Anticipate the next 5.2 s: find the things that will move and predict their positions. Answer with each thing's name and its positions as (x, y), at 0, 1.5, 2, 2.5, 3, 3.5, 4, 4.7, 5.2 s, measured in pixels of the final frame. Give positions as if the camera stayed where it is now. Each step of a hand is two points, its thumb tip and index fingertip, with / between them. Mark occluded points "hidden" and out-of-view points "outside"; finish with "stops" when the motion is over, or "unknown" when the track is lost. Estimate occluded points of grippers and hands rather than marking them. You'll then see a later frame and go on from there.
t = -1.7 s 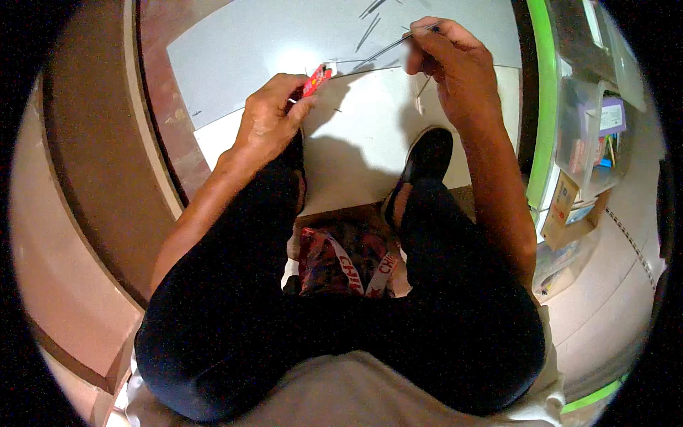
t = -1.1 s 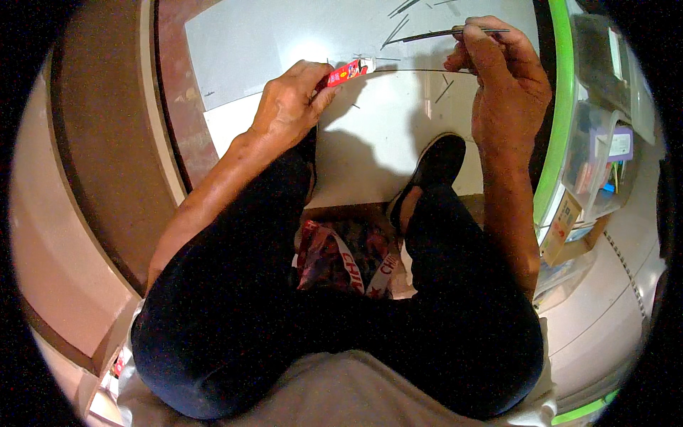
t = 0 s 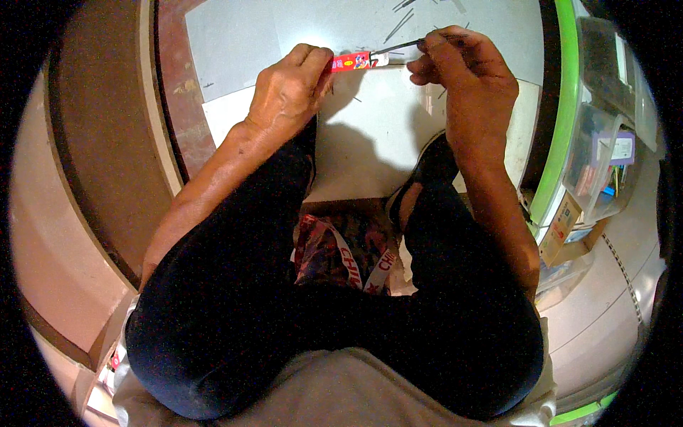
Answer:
small red cardboard box: (346, 62) (345, 60) (348, 62) (348, 62) (342, 78) stops
bunch of thin dark sticks: (418, 43) (418, 48) (413, 49) (405, 53) (388, 66) (382, 70) (384, 72) (376, 97) (394, 93)
left hand: (324, 76)/(329, 58) (324, 73)/(327, 57) (327, 74)/(330, 58) (326, 74)/(328, 57) (340, 90)/(338, 72) (339, 90)/(337, 71) (336, 83)/(335, 69) (334, 81)/(335, 62) (336, 83)/(337, 63)
right hand: (432, 41)/(432, 37) (434, 49)/(436, 42) (427, 51)/(426, 43) (414, 57)/(415, 48) (397, 73)/(397, 60) (385, 80)/(390, 65) (389, 76)/(392, 65) (385, 119)/(383, 86) (405, 101)/(403, 81)

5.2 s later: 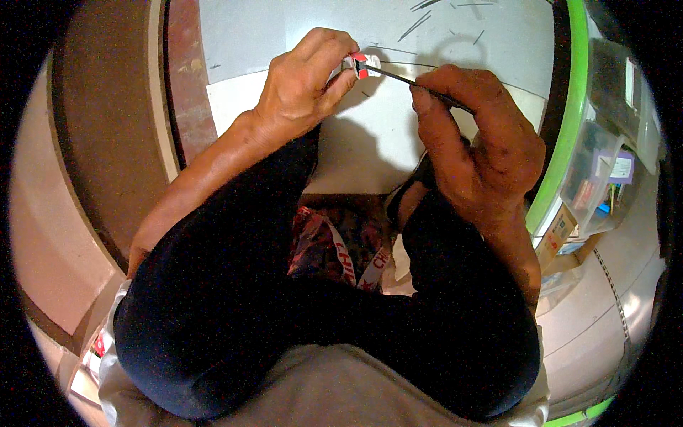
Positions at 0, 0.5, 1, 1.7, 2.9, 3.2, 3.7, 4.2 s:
small red cardboard box: (357, 65) (361, 59) (361, 56) (364, 55) (365, 66) (364, 66) (358, 62) (339, 40)
bunch of thin dark sticks: (416, 85) (413, 75) (410, 66) (408, 67) (419, 67) (411, 71) (413, 72) (448, 83)
left hand: (350, 72)/(354, 52) (352, 62)/(354, 43) (341, 63)/(353, 39) (347, 60)/(352, 41) (358, 75)/(359, 55) (357, 73)/(357, 56) (354, 71)/(359, 50) (350, 63)/(351, 44)
right hand: (426, 96)/(428, 75) (421, 91)/(425, 66) (410, 82)/(417, 61) (408, 77)/(419, 62) (421, 71)/(426, 68) (416, 77)/(419, 75) (413, 85)/(418, 70) (454, 99)/(457, 80)

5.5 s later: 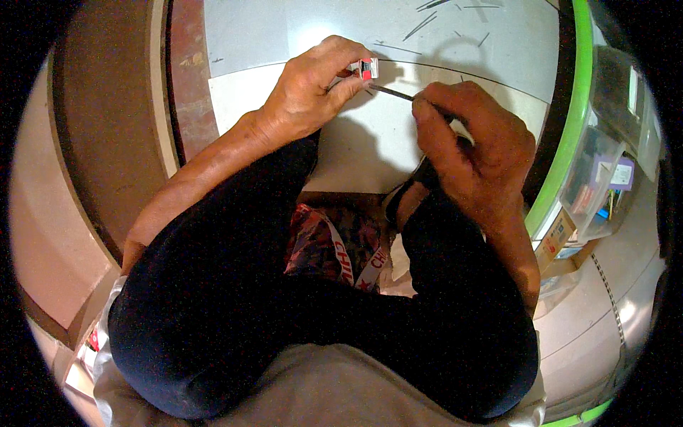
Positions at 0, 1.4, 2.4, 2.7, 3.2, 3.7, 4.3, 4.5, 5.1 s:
small red cardboard box: (365, 70) (369, 83) (368, 87) (369, 90) (368, 93) (371, 98) (368, 88) stops
bunch of thin dark sticks: (414, 100) (463, 61) (437, 81) (434, 90) (433, 91) (419, 96) (408, 78) (407, 78) (402, 74)
left hand: (359, 83)/(370, 59) (367, 105)/(370, 86) (364, 104)/(381, 75) (362, 104)/(379, 78) (362, 107)/(384, 84) (363, 111)/(385, 88) (363, 104)/(378, 78) stops
right hand: (415, 120)/(419, 92) (473, 63)/(466, 60) (449, 79)/(440, 78) (444, 88)/(434, 86) (441, 89)/(433, 88) (410, 102)/(418, 76) (409, 104)/(439, 42) (401, 114)/(413, 52) (399, 108)/(425, 59)

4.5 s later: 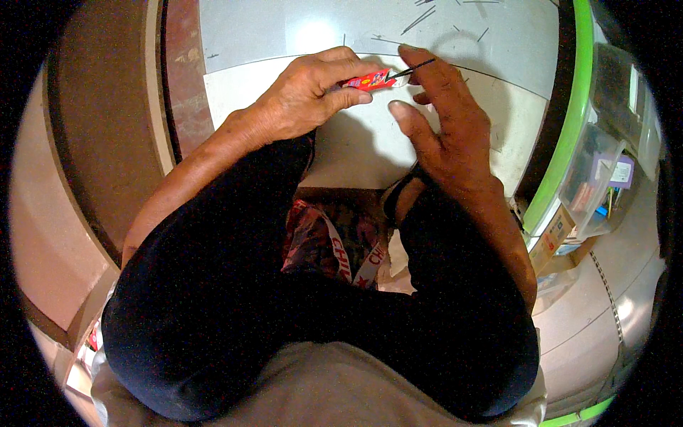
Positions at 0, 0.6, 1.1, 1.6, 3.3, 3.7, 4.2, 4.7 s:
small red cardboard box: (365, 81) (365, 79) (431, 68) (498, 68) (467, 68) (411, 76) (394, 67) (392, 66)
bunch of thin dark sticks: (406, 72) (401, 67) (479, 80) (523, 67) (515, 79) (468, 76) (458, 73) (450, 68)
left hand: (361, 99)/(377, 72) (363, 97)/(373, 72) (377, 74)/(386, 34) (353, 80)/(357, 55) (378, 89)/(395, 50) (378, 91)/(390, 68) (362, 81)/(371, 58) (365, 81)/(372, 57)
right hand: (399, 108)/(411, 45) (397, 102)/(424, 53) (438, 77)/(450, 61) (493, 69)/(512, 70) (463, 70)/(485, 51) (405, 87)/(428, 43) (482, 76)/(479, 62) (479, 69)/(462, 65)

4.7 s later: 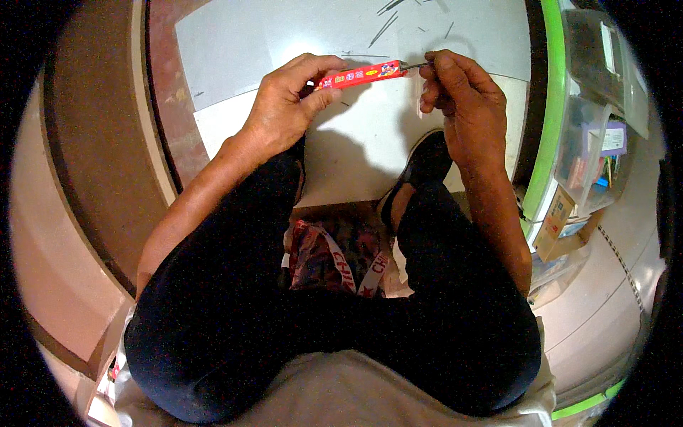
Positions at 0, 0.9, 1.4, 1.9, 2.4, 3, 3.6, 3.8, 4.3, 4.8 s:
small red cardboard box: (360, 75) (354, 71) (355, 83) (349, 94) (343, 82) (324, 70) (322, 75) (324, 83) (327, 80) (319, 70)
bunch of thin dark sticks: (414, 66) (397, 70) hidden hidden hidden hidden hidden hidden hidden hidden
small bunch of thin gray sticks: (384, 28) (384, 28) (384, 28) (384, 28) (384, 28) (382, 28) (393, 40) (392, 42) (399, 48) (408, 41)
left hand: (336, 93)/(339, 69) (323, 77)/(334, 72) (341, 102)/(341, 72) (344, 105)/(346, 87) (345, 98)/(344, 79) (327, 85)/(323, 70) (326, 89)/(326, 71) (327, 93)/(332, 69) (330, 96)/(340, 67) (330, 88)/(337, 58)
right hand: (441, 61)/(425, 60) (396, 86)/(403, 78) (393, 86)/(395, 89) (363, 97)/(369, 92) (361, 103)/(360, 77) (404, 27)/(393, 20) (407, 39)/(408, 36) (405, 43)/(407, 42) (411, 49)/(414, 48) (417, 49)/(422, 49)

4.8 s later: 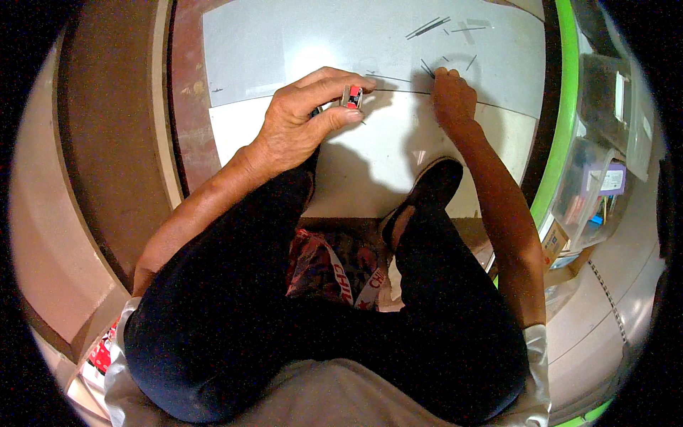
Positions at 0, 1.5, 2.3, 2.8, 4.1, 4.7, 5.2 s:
small red cardboard box: (351, 98) (362, 118) (363, 121) (380, 112) (373, 122) (378, 112) (372, 108)
small bunch of thin gray sticks: (429, 70) (398, 118) hidden hidden hidden hidden hidden
left hand: (359, 118)/(370, 89) (363, 134)/(377, 103) (361, 135)/(380, 103) (369, 129)/(370, 95) (361, 128)/(372, 107) (359, 112)/(364, 99) (366, 122)/(381, 89)
right hand: (437, 80)/(441, 80) (371, 130)/(377, 116) (379, 121)/(385, 109) (396, 122)/(396, 111) (389, 120)/(387, 125) (399, 112)/(391, 117) (397, 109)/(390, 115)

